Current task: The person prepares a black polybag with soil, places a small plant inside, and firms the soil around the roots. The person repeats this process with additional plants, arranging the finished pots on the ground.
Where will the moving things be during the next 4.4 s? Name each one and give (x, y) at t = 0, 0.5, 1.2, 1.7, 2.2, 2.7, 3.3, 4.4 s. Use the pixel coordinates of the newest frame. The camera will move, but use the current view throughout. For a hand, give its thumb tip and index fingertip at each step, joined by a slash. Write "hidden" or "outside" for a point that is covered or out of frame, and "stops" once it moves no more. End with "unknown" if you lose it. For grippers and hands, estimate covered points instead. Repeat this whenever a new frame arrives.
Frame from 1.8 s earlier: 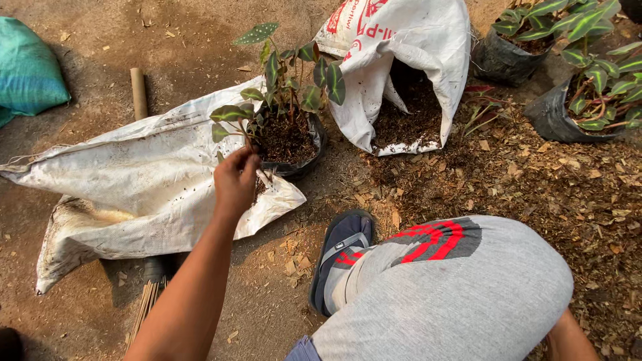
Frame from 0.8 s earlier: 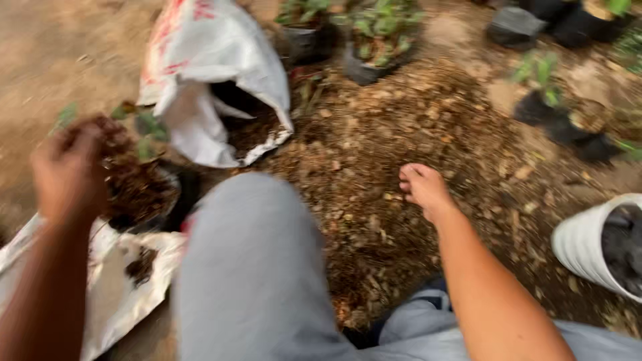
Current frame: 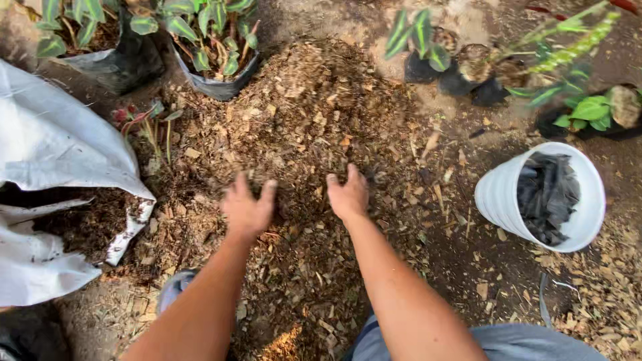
left hand: (273, 182)/(237, 171) (302, 168)/(296, 164) (321, 171)/(324, 156) (292, 187)/(276, 154) (280, 243)/(261, 233) (276, 261)/(268, 257) (299, 252)/(275, 241) (294, 207)/(296, 180)
right hand: (334, 180)/(354, 168) (308, 181)/(311, 177) (347, 161)/(344, 164) (316, 207)/(337, 172) (333, 252)/(339, 213) (329, 289)/(332, 256) (310, 258)/(329, 237) (339, 178)/(334, 157)

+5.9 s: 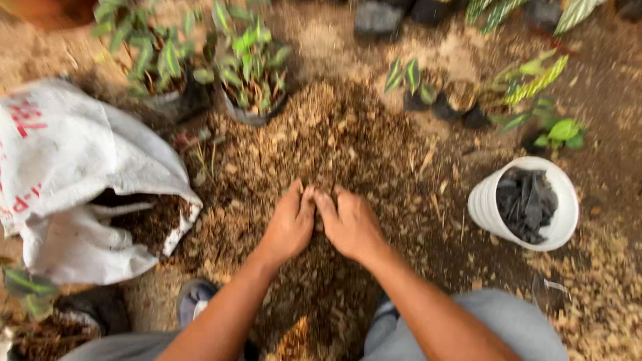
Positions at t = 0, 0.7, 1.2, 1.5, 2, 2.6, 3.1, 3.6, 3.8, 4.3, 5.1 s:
left hand: (311, 187)/(308, 186) (312, 203)/(323, 193) (297, 217)/(277, 210) (313, 216)/(301, 213) (299, 212)/(297, 208) (316, 188)/(310, 205) (298, 186)/(298, 205) (289, 195)/(274, 187) (296, 200)/(286, 195) (312, 212)/(297, 204) (272, 185)/(276, 181)
right hand: (323, 195)/(326, 209) (335, 198)/(333, 193) (334, 217)/(346, 204) (324, 219)/(339, 204) (319, 213)/(325, 201) (337, 187)/(339, 182) (339, 193)/(333, 205) (328, 226)/(338, 207) (362, 259)/(362, 260) (324, 254)/(333, 238) (325, 182)/(331, 178)

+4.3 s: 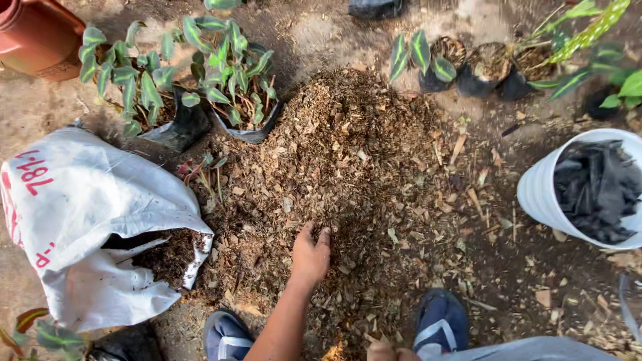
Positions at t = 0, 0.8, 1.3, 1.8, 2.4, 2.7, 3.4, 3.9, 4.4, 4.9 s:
left hand: (325, 228)/(309, 220) (279, 203)/(284, 197) (288, 207)/(296, 204) (284, 210)/(283, 203) (281, 217)/(293, 220) (296, 225)/(305, 238) (331, 237)/(314, 232) (328, 221)/(309, 224) (316, 223)/(320, 209) (316, 209)/(318, 204)
right hand: (312, 308)/(324, 283) (315, 208)/(325, 199) (299, 220)/(299, 188) (292, 213)/(303, 181) (300, 232)/(293, 216) (382, 197)/(372, 187) (342, 238)/(361, 221) (338, 233)/(342, 230) (332, 215)/(332, 206) (331, 215)/(333, 199)

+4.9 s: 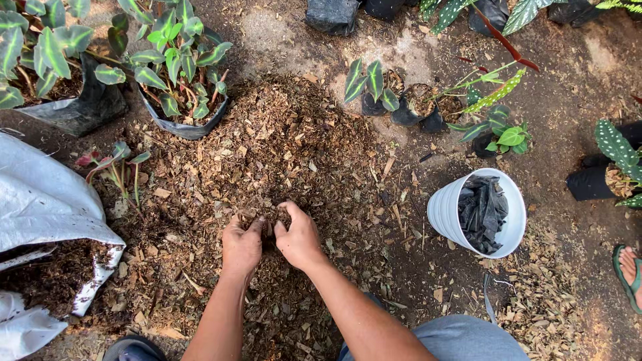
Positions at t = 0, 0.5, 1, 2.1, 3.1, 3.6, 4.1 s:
left hand: (261, 220)/(264, 214) (267, 230)/(242, 219) (258, 223)/(258, 213) (246, 229)/(239, 223) (268, 241)/(249, 227) (257, 221)/(256, 220) (272, 229)/(247, 215)
right hand: (278, 227)/(280, 209) (283, 237)/(288, 213) (269, 219)/(271, 204) (281, 225)/(291, 204) (281, 245)/(283, 227) (276, 219)/(278, 209) (286, 232)/(290, 221)

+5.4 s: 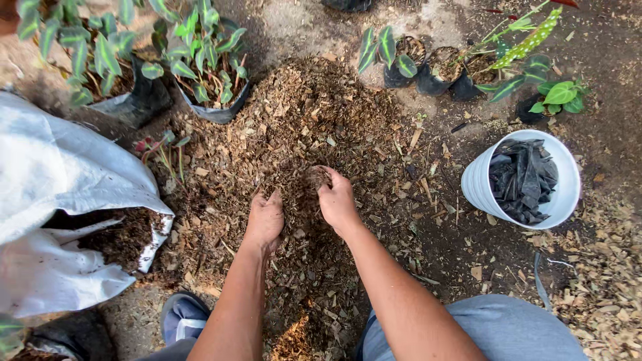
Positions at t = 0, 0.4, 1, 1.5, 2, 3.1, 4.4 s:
black plastic polybag: hidden hidden hidden (523, 175) (550, 170) (252, 162) (248, 174)
left hand: (278, 193)/(272, 197) (270, 190)/(268, 205) (265, 187)/(260, 175) (309, 219)/(292, 197) (305, 221)/(286, 201) (214, 160)/(213, 162) (230, 200)/(228, 191)
right hand: (313, 187)/(309, 171) (305, 195)/(308, 171) (402, 177)/(387, 167) (502, 203)/(495, 195) (534, 197)/(552, 190) (290, 161)/(294, 143) (274, 187)/(273, 155)

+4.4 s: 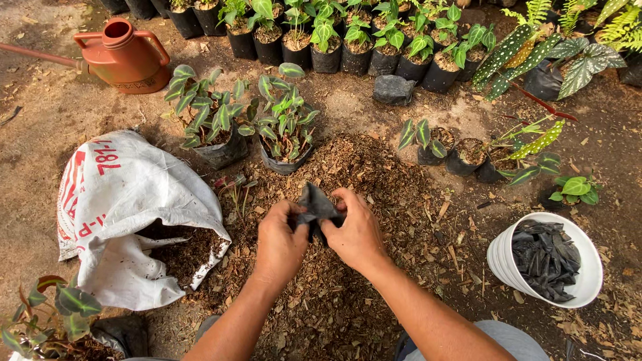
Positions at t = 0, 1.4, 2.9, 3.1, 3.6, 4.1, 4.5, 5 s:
black plastic polybag: (316, 209) (317, 198) (322, 217) (324, 216) (323, 224) (312, 210) (332, 217) (336, 217)
left hand: (301, 225)/(301, 218) (277, 197)/(289, 195) (290, 221)/(299, 200) (300, 220)/(307, 189) (297, 196)/(303, 199) (283, 193)/(291, 187) (305, 204)/(309, 191) (304, 208)/(310, 196)
right hand: (332, 222)/(335, 198) (358, 185)/(338, 197) (316, 224)/(307, 214) (317, 226)/(308, 215) (318, 266)/(310, 229) (318, 223)/(313, 220) (329, 210)/(317, 202) (346, 199)/(325, 197)

